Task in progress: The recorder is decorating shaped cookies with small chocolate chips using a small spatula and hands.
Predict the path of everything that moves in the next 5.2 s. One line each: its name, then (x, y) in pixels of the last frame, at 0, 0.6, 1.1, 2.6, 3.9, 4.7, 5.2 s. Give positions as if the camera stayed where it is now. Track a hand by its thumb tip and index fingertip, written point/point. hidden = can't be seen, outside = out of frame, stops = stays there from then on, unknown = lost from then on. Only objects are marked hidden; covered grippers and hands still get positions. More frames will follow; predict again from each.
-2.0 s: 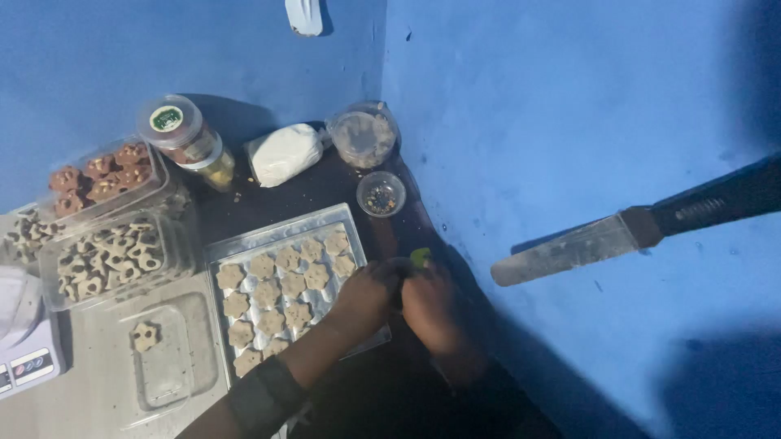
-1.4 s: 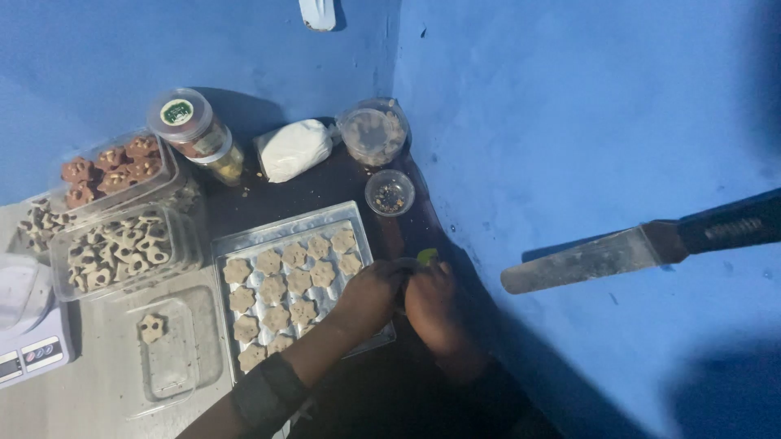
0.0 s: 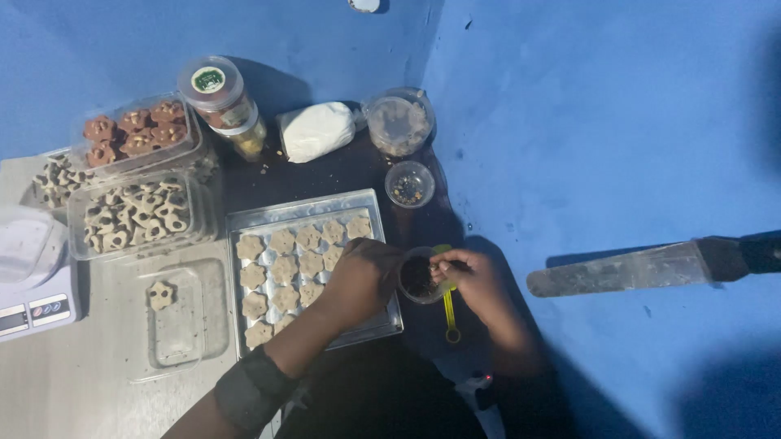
left hand: (393, 274)/(407, 255) (375, 274)/(384, 261) (350, 279)/(361, 265) (391, 253)/(401, 238) (347, 244)/(355, 234) (267, 305)/(270, 290) (269, 304)/(265, 301)
right hand: (440, 264)/(433, 262) (424, 280)/(426, 268) (412, 277)/(412, 264) (427, 275)/(427, 270) (410, 276)/(408, 268) (323, 277)/(312, 271) (313, 289)/(311, 278)

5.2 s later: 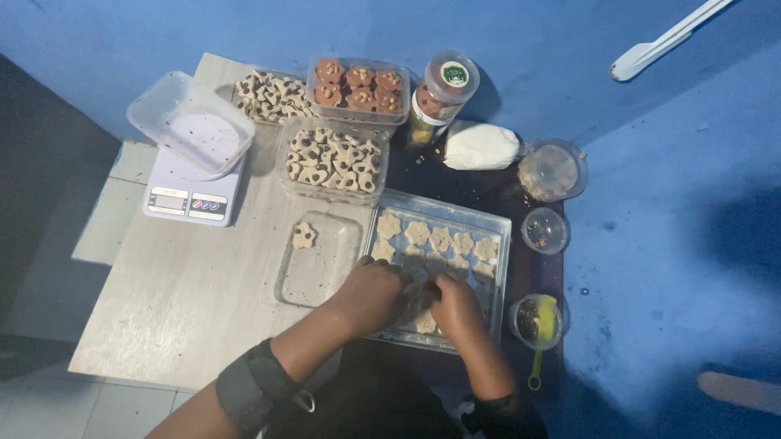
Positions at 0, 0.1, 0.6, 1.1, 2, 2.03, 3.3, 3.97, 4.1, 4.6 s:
left hand: (416, 301)/(406, 294) (411, 302)/(407, 291) (397, 306)/(402, 290) (399, 308)/(404, 289) (508, 354)/(524, 346) (506, 356)/(529, 346) (504, 371)/(507, 359) (518, 355)/(517, 353) (510, 350)/(511, 351) (528, 357)/(520, 356)
right hand: (426, 295)/(428, 284) (424, 295)/(427, 286) (435, 297)/(431, 286) (433, 291)/(433, 272) (542, 348)/(545, 330) (535, 344)/(533, 329) (519, 337)/(519, 318) (537, 345)/(530, 315) (539, 340)/(542, 312) (543, 346)/(545, 318)

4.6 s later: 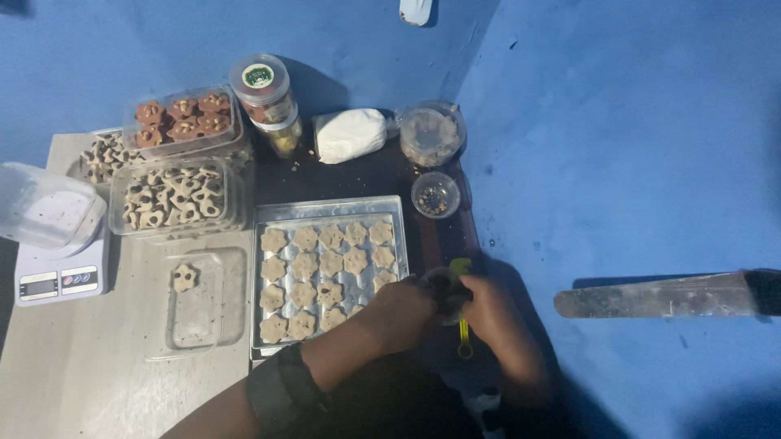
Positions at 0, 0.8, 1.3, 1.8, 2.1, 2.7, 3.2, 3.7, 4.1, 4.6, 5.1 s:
left hand: (428, 320)/(424, 321) (423, 324)/(432, 318) (415, 326)/(420, 321) (420, 325)/(415, 326) (411, 326)/(418, 326) (423, 324)/(421, 322) (414, 328)/(414, 323) (410, 328)/(420, 320) (420, 326)/(422, 322) (408, 326)/(419, 319) (397, 307)/(390, 300)
right hand: (468, 304)/(464, 276) (465, 302)/(461, 275) (461, 297)/(458, 276) (460, 299)/(461, 279) (455, 304)/(460, 282) (443, 299)/(440, 290) (460, 307)/(457, 289) (464, 301)/(467, 280) (463, 312)/(466, 284) (460, 312)/(464, 287) (440, 293)/(426, 275)

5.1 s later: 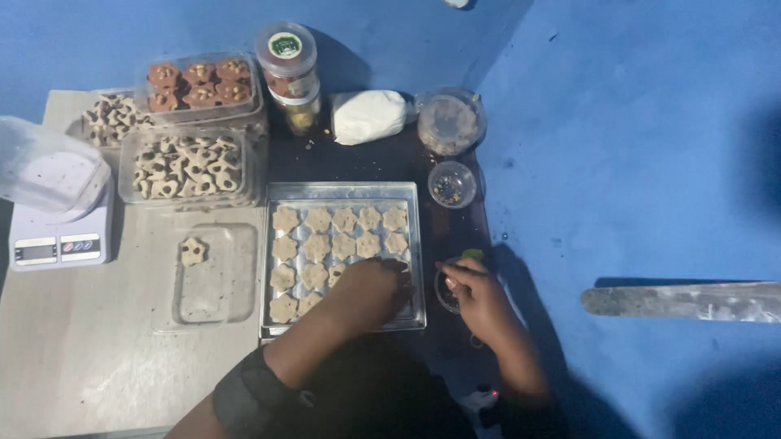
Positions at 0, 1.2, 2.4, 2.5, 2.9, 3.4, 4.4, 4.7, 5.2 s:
small yellow spatula: (472, 256) (472, 256) (472, 256) (472, 256) (472, 256) (472, 256) (429, 254) (401, 278) (387, 267)
left hand: (408, 293)/(401, 286) (286, 294)/(284, 291) (298, 296)/(293, 289) (307, 312)/(305, 309) (382, 333)/(386, 321) (466, 347)/(477, 337) (381, 263)/(385, 252) (345, 306)/(349, 292) (333, 317)/(330, 281)
right hand: (451, 282)/(437, 263) (347, 271)/(344, 262) (358, 278)/(355, 272) (362, 282)/(358, 265) (422, 279)/(419, 264) (475, 318)/(480, 304) (460, 283)/(454, 262) (432, 287)/(413, 276) (416, 262)/(402, 258)

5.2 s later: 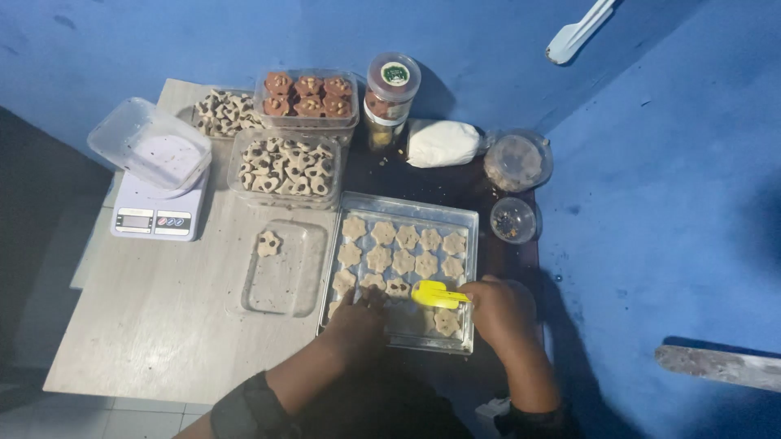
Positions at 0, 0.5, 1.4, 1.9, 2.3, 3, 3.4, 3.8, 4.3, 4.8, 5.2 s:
small yellow spatula: (439, 295) (425, 298) (329, 257) (310, 250) (310, 240) (308, 237) (445, 270) (542, 318) (541, 329) (536, 330) (532, 330)
flower-shaped cookie: (398, 288) (395, 289) (298, 251) (289, 249) stops
left hand: (384, 335)/(384, 300) (386, 342)/(389, 302) (298, 303)/(301, 267) (289, 288)/(289, 259) (289, 293)/(287, 263) (298, 299)/(297, 260) (426, 337)/(445, 293) (480, 367)/(523, 340) (484, 357)/(506, 351) (485, 362)/(504, 351) (451, 351)/(467, 337)
right hand: (474, 297)/(459, 290) (446, 301)/(444, 294) (349, 273)/(342, 257) (326, 271)/(324, 258) (333, 262)/(331, 247) (336, 264)/(331, 240) (458, 304)/(461, 287) (550, 354)/(554, 346) (555, 345)/(552, 335) (514, 322)/(512, 312) (510, 315)/(511, 309)

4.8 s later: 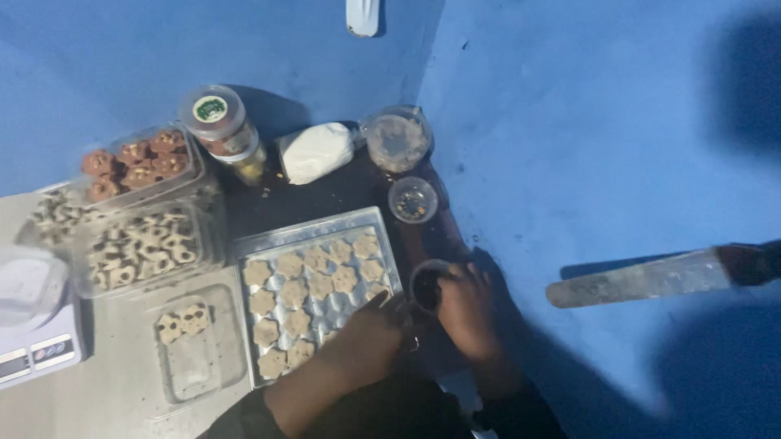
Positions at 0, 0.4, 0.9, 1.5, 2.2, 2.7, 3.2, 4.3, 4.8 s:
chocolate chip: hidden hidden hidden (379, 275) (327, 307) (307, 314) stops
left hand: (409, 351)/(425, 331) (372, 355)/(386, 334) (332, 326)/(337, 304) (362, 296)/(365, 278) (276, 349)/(278, 336) (281, 388)/(275, 379) (275, 390)/(275, 378) (274, 391)/(274, 384) (340, 396)/(359, 359)
right hand: (445, 292)/(441, 283) (437, 288)/(438, 281) (426, 285)/(427, 276) (387, 289)/(384, 280) (322, 315)/(318, 309) (296, 316)/(293, 314) (291, 322)/(295, 315) (295, 315)/(300, 308) (404, 279)/(408, 272)

